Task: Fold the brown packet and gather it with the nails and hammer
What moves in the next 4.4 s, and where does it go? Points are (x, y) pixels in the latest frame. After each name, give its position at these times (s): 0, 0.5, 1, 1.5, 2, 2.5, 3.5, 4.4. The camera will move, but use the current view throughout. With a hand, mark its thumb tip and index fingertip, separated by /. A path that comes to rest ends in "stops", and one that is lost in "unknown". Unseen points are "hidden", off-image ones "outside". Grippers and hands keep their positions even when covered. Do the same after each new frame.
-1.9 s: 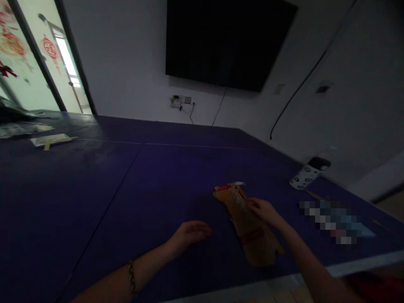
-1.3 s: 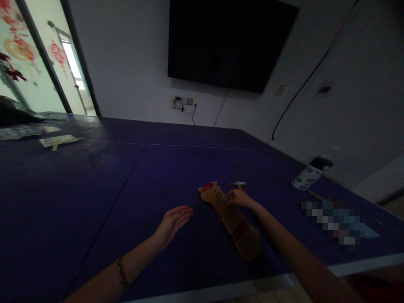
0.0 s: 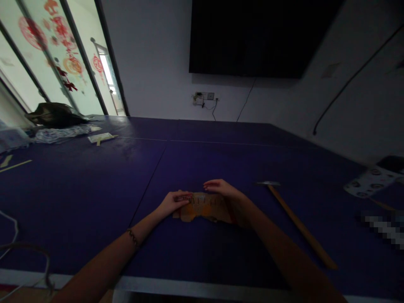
bunch of dark nails: (205, 202) (202, 202) (202, 202) (201, 201) (199, 203) (200, 202) (195, 201) (193, 202)
left hand: (190, 203)/(192, 196) (187, 199)/(192, 200) (184, 193)/(190, 195) (187, 201)/(193, 199) (188, 195)/(192, 197) (190, 191)/(194, 197) (197, 202)/(193, 201) (192, 189)/(192, 199)
right hand: (208, 188)/(206, 187) (229, 191)/(217, 198) (219, 209)/(213, 200) (219, 202)/(214, 201) (214, 206)/(211, 205) (217, 203)/(214, 204) unknown

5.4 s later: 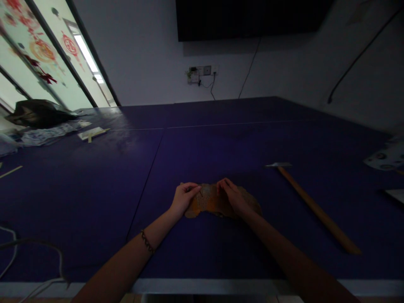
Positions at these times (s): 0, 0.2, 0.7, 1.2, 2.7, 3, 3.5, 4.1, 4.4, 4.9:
bunch of dark nails: (201, 192) (200, 195) (198, 205) (196, 218) (191, 218) (191, 221) (190, 226) hidden hidden hidden
left hand: (200, 188)/(199, 190) (201, 189)/(201, 191) (191, 183)/(189, 184) (199, 215)/(196, 219) (197, 221)/(198, 214) (197, 219)/(202, 215) (194, 220)/(195, 223) (191, 227)/(194, 233) (166, 222)/(166, 208) (117, 211)/(118, 208)

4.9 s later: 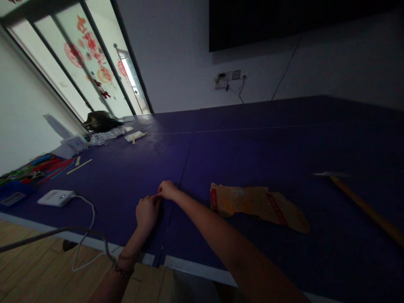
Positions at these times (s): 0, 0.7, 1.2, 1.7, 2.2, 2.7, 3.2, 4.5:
brown cardboard packet with red stripes: (256, 205) (256, 205) (256, 205) (256, 205) (255, 206) (251, 205) (255, 209) (243, 198)
left hand: (158, 201)/(158, 199) (160, 201)/(160, 200) (164, 198)/(161, 199) (171, 192)/(166, 185) (241, 211)/(249, 210) (236, 209)/(240, 207) (233, 203)/(238, 197) (235, 191)/(235, 189)
right hand: (153, 194)/(154, 192) (160, 195)/(157, 191) (185, 189)/(181, 193) (270, 216)/(262, 217) (242, 199)/(235, 188) (242, 201)/(239, 194) (245, 195)/(246, 191) (250, 187)/(244, 184)

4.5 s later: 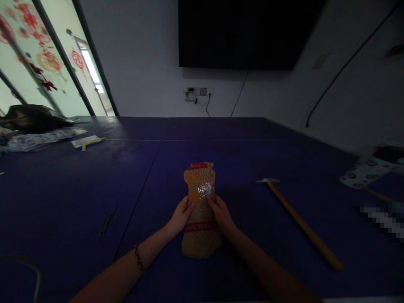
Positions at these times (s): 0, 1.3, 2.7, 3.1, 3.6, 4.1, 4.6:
left hand: (195, 203)/(196, 200) (201, 210)/(200, 202) (118, 207)/(117, 213) (121, 214)/(121, 214) (118, 211)/(120, 213) (122, 215)/(121, 215) (153, 207)/(153, 201)

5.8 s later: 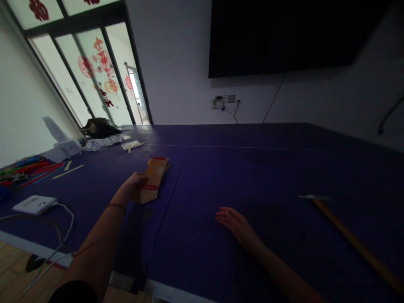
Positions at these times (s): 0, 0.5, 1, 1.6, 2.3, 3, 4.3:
wooden-handled hammer: (352, 241) (352, 241) (352, 241) (347, 243) (247, 223) (245, 234) (196, 216)
right hand: (227, 212)/(222, 211) (227, 212)/(222, 212) (238, 206)/(235, 209) (318, 216)/(321, 215) (253, 201)/(252, 207) (243, 208)/(248, 213) (235, 213)/(236, 216)

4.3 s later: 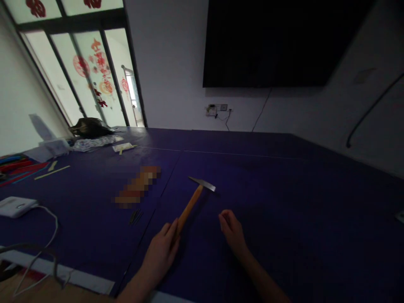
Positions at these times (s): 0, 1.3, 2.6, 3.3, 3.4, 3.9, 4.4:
wooden-handled hammer: (182, 219) (148, 212) (146, 212) (144, 215) stops
left hand: (177, 239)/(180, 221) (145, 221)/(147, 214) (146, 220)/(144, 215) (139, 230)/(132, 237) (136, 227)/(131, 236) (135, 218)/(133, 215) (136, 215)/(136, 208)

